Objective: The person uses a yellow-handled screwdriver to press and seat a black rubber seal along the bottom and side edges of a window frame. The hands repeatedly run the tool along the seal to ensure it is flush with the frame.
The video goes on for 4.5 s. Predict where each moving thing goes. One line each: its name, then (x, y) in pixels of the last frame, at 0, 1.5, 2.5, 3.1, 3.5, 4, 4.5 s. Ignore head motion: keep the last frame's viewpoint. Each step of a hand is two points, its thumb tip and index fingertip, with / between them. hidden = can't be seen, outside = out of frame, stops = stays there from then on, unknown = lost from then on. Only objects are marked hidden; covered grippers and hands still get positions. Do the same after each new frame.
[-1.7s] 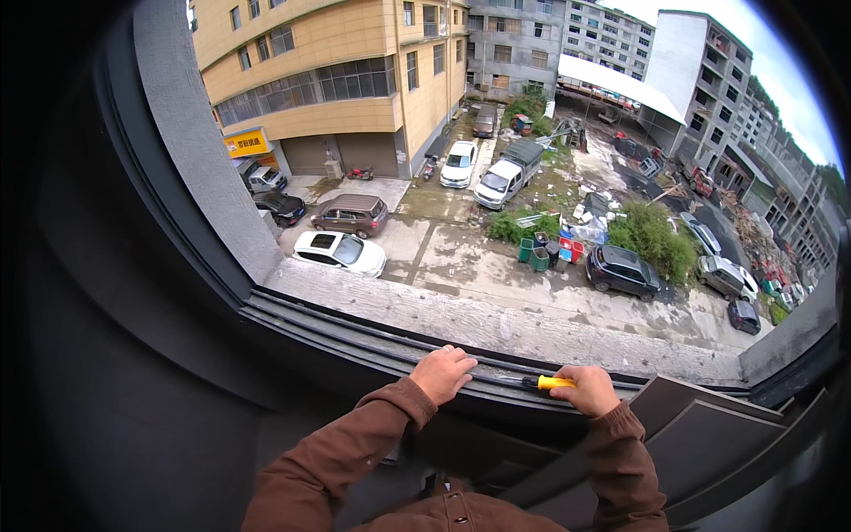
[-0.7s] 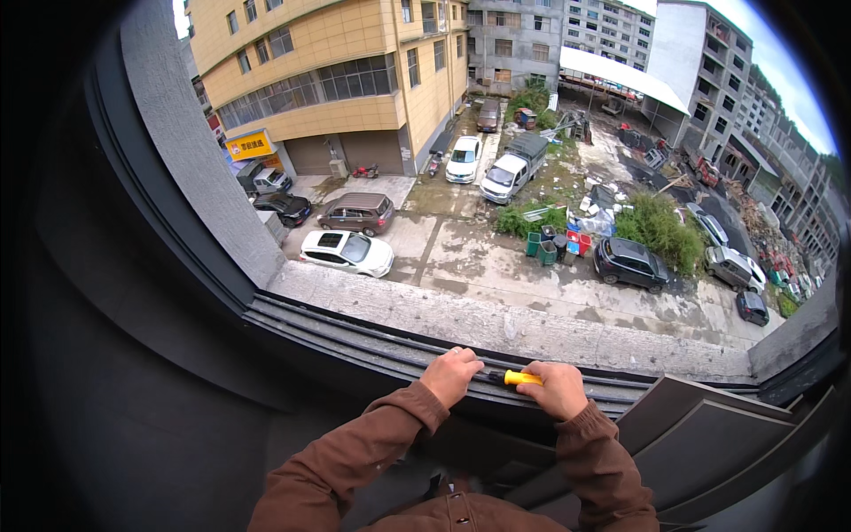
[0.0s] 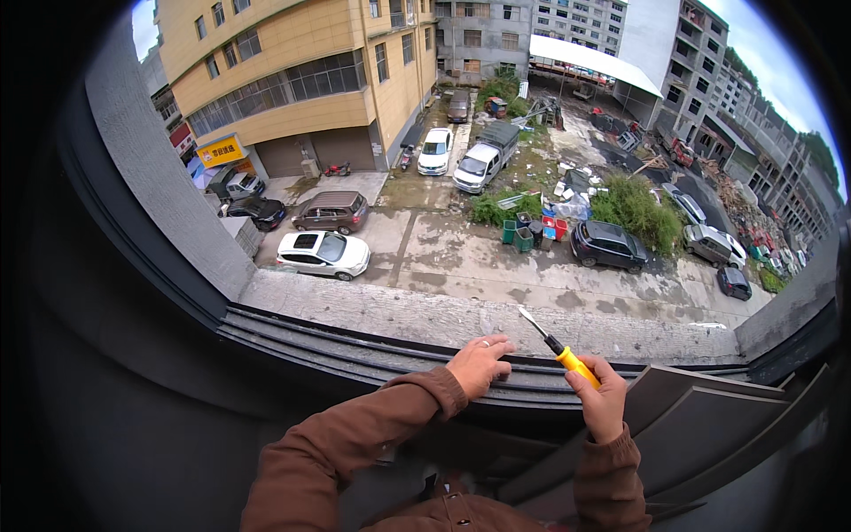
yellow-handled screwdriver: (564, 355) (548, 347) stops
left hand: (488, 376)/(502, 375) (414, 364)/(433, 360) (431, 375)/(434, 373) (419, 367)/(426, 367) (403, 357)/(407, 354) (256, 323)/(249, 325) (383, 356)/(360, 356)
right hand: (570, 374)/(575, 362) (548, 363)/(557, 351) (550, 368)/(562, 355) stops

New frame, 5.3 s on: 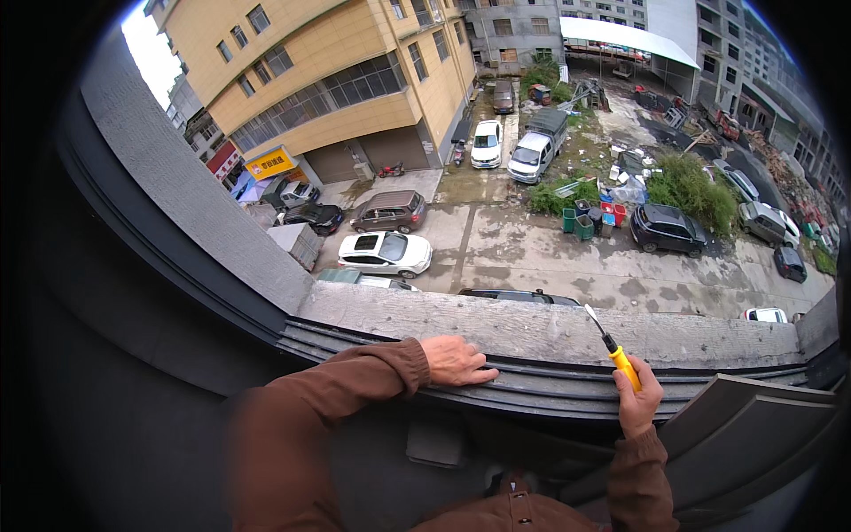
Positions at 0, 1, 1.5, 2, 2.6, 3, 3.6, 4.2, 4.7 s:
yellow-handled screwdriver: (617, 355) (617, 354) (617, 356) (614, 352) (509, 402) (392, 451) (396, 526) outside outside
left hand: (469, 371)/(495, 370) (459, 374)/(463, 372) (451, 360)/(444, 350) (512, 371)/(495, 364) (489, 359)/(503, 343) (365, 432)/(375, 423) (368, 517)/(374, 510) outside/(384, 530) outside
right hand: (618, 374)/(627, 359) (617, 372)/(628, 358) (616, 373)/(627, 360) (614, 369)/(624, 355) (524, 422)/(526, 399) (483, 368)/(458, 364) (517, 371)/(489, 369) (523, 370)/(511, 370) (513, 368)/(508, 366)

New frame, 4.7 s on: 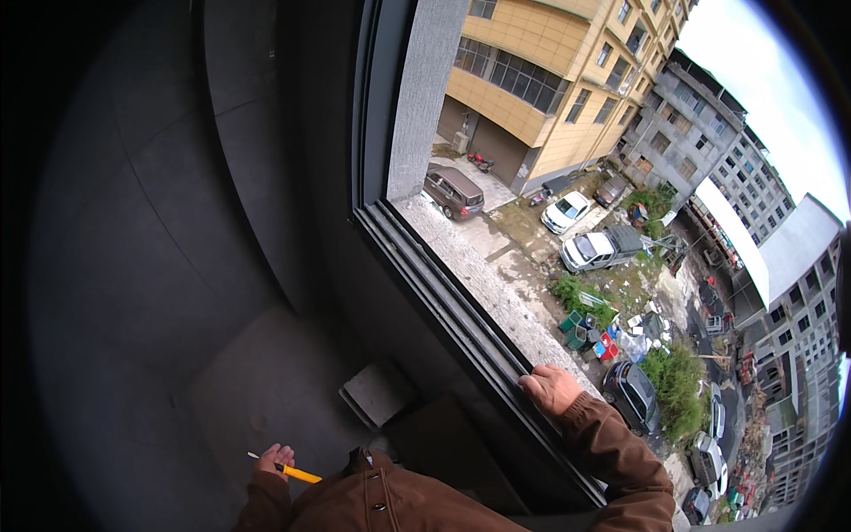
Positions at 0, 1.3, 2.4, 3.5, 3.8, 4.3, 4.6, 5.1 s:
yellow-handled screwdriver: (287, 471) (297, 468) (303, 467) (305, 466) (306, 465) stops
left hand: (270, 447)/(276, 442) (285, 446)/(291, 443) (290, 445)/(298, 443) (295, 442)/(302, 441) (297, 443)/(303, 441) (300, 442)/(307, 440) stops
right hand: (530, 391)/(528, 387) (553, 380)/(546, 363) (533, 390)/(528, 386) (538, 395)/(535, 392) (545, 394)/(540, 387) (532, 396)/(532, 393) (567, 367)/(568, 362) (535, 398)/(533, 394)

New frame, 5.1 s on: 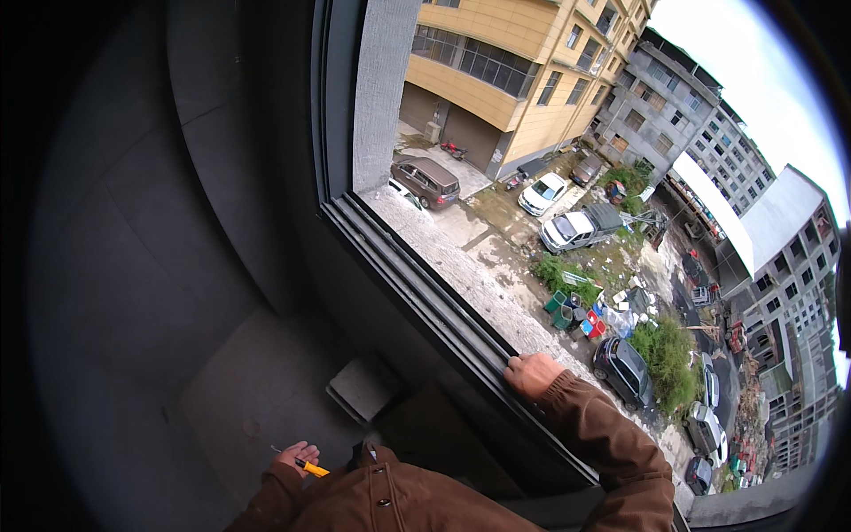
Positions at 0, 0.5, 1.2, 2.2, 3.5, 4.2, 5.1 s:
right hand: (517, 379)/(516, 375) (527, 382)/(516, 371) (559, 403)/(562, 402) (525, 390)/(526, 386) (535, 382)/(523, 371) (525, 394)/(523, 391) (533, 381)/(534, 378)

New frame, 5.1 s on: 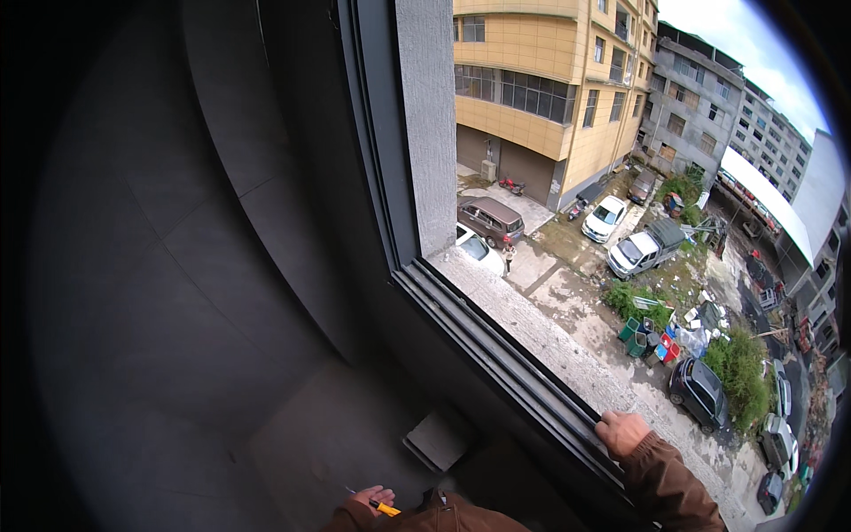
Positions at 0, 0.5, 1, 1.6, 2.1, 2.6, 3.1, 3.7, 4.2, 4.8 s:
yellow-handled screwdriver: (379, 505) (439, 429) (436, 296) (447, 320) (434, 314) (425, 351) (525, 369) (457, 302) (518, 350) (544, 391)
left hand: (370, 486)/(378, 486) (427, 399)/(441, 396) (425, 368)/(433, 364) (398, 312)/(407, 291) (407, 299)/(412, 295) (385, 302)/(388, 299) (436, 315)/(432, 314) (423, 386)/(435, 378) (388, 438)/(398, 433) (386, 451)/(394, 445)
right hand: (608, 433)/(608, 430) (458, 453)/(463, 426) (444, 306)/(448, 301) (449, 327)/(456, 323) (435, 323)/(443, 315) (437, 368)/(432, 348) (524, 388)/(534, 370) (476, 314)/(466, 307) (539, 365)/(529, 355) (562, 411)/(556, 400)

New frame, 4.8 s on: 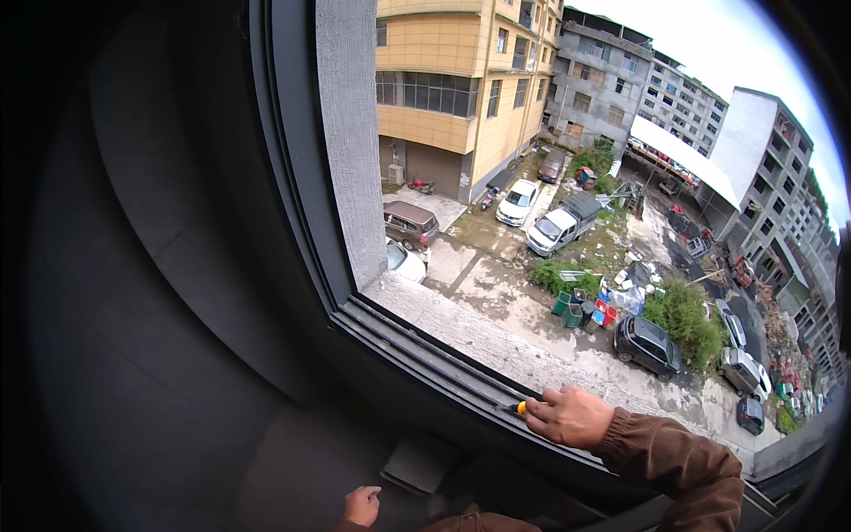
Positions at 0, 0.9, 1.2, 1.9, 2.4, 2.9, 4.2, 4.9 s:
yellow-handled screwdriver: (521, 408) (536, 414) (537, 430) (484, 408) (488, 420) (480, 414) (525, 429) (527, 448)
left hand: (372, 494)/(377, 486) (424, 410)/(435, 396) (433, 394)/(439, 390) (430, 388)/(441, 387) (429, 391)/(438, 388) (431, 389)/(439, 389) (395, 404)/(412, 396) (472, 425)/(483, 423)
right hand: (545, 423)/(536, 414) (548, 423)/(550, 411) (551, 437)/(549, 432) (497, 416)/(499, 409) (503, 431)/(504, 421) (489, 425)/(494, 415) (545, 447)/(545, 434) (540, 472)/(544, 458)

